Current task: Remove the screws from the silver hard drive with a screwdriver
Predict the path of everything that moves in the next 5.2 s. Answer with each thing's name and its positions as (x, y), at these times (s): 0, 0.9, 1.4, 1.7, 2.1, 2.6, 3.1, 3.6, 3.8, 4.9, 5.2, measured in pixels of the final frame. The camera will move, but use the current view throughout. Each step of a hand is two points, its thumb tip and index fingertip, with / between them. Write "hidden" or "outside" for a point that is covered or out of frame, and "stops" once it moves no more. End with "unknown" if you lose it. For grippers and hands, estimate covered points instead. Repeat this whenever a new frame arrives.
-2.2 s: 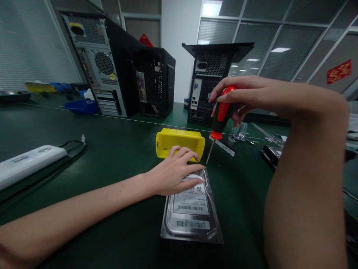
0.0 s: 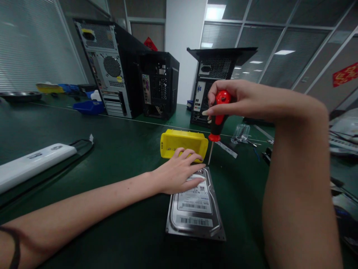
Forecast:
red and black screwdriver: (216, 129) hidden (220, 124) (223, 124) (222, 125) (223, 128) (222, 127) (223, 125) (234, 108) (257, 108) (255, 167)
left hand: (205, 181)/(207, 167) (205, 181)/(208, 168) (205, 180)/(208, 167) (204, 181)/(207, 167) (204, 180)/(208, 168) (204, 180)/(207, 167) (204, 180)/(208, 167) (204, 180)/(207, 168) (204, 179)/(207, 167) (205, 178)/(198, 177) (200, 146)/(193, 153)
right hand: (209, 115)/(211, 109) (225, 115)/(217, 89) (211, 111)/(207, 106) (214, 114)/(206, 104) (214, 106)/(210, 109) (222, 97)/(216, 106) (213, 102)/(213, 108) (212, 94)/(216, 105) (243, 60)/(238, 84) (249, 72)/(237, 92) (220, 135)/(225, 152)

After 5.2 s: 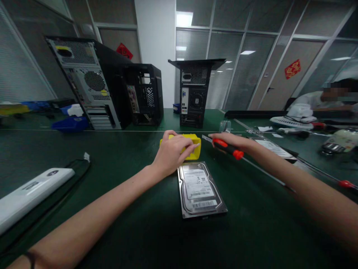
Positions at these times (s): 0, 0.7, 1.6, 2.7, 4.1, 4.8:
red and black screwdriver: (237, 154) (272, 215) (256, 228) stops
left hand: (197, 146)/(192, 152) (185, 237)/(190, 249) outside outside outside outside
right hand: (210, 134)/(216, 147) (228, 167)/(233, 169) (215, 162)/(214, 162) (218, 165)/(214, 164) (216, 178)/(210, 175) (215, 179)/(209, 179)

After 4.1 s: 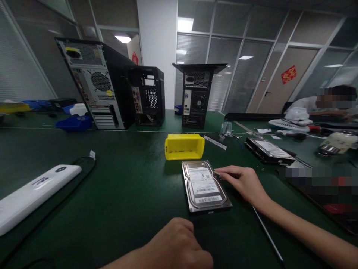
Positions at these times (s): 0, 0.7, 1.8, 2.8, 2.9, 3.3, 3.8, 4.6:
right hand: (220, 174)/(214, 172) (219, 176)/(213, 176) (231, 176)/(225, 172) (234, 177)/(228, 176) (232, 176)/(227, 175) (222, 178)/(212, 174) (222, 182)/(212, 175) (224, 185)/(213, 176)

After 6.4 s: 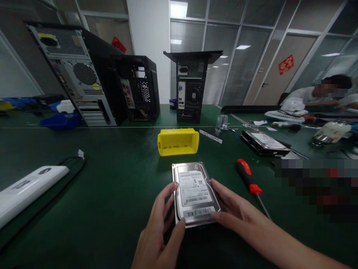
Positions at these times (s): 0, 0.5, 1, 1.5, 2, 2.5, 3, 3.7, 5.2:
red and black screwdriver: (255, 189) (255, 189) (248, 184) (234, 127) (226, 135) (226, 134) (225, 135) (224, 137) (244, 123)
silver hard drive: (194, 192) (199, 195) (197, 189) (196, 183) stops
left hand: (182, 212)/(174, 184) (211, 237)/(194, 170) (208, 222)/(203, 170) (207, 214)/(209, 183) stops
right hand: (211, 213)/(205, 174) (233, 159)/(240, 146) (228, 161)/(230, 154) (236, 106)/(243, 91) (223, 117)/(229, 96) (223, 117)/(230, 96) (220, 120)/(231, 100) (223, 116)/(228, 105) (240, 101)/(236, 104)

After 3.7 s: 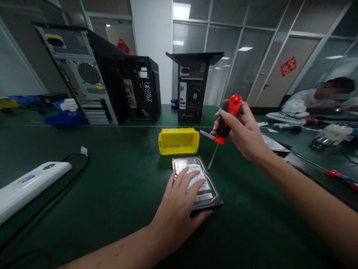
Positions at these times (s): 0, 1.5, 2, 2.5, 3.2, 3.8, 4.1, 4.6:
red and black screwdriver: (222, 134) (263, 102) (242, 113) (251, 113) (247, 122) (244, 120) (243, 120) (242, 119)
right hand: (222, 115)/(227, 105) (239, 101)/(235, 105) (236, 102)/(232, 105) (244, 102)/(236, 98) (234, 107)/(240, 105) (240, 103)/(234, 109) (246, 100)/(231, 107) (241, 102)/(229, 107)

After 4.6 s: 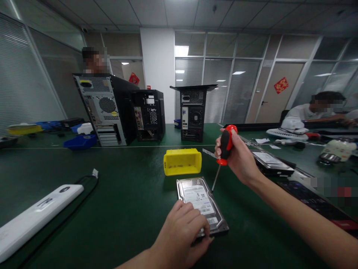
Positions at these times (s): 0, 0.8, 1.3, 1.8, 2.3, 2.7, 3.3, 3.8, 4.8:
red and black screwdriver: (223, 157) (225, 158) (224, 158) (223, 157) (224, 155) (222, 155) (217, 153) (219, 154) (220, 157)
left hand: (208, 236)/(207, 236) (209, 236)/(207, 235) (207, 235)/(206, 232) (208, 233)/(212, 211) (220, 220)/(209, 188) (222, 221)/(208, 187) (215, 213)/(210, 188) (210, 205)/(212, 192) (210, 207)/(214, 196)
right hand: (232, 132)/(224, 134) (224, 138)/(228, 138) (218, 142)/(223, 137) (218, 143)/(219, 136) (226, 138)/(230, 126) (217, 139)/(226, 125) (215, 138)/(214, 133) (215, 129)/(209, 130) (213, 131)/(226, 141)

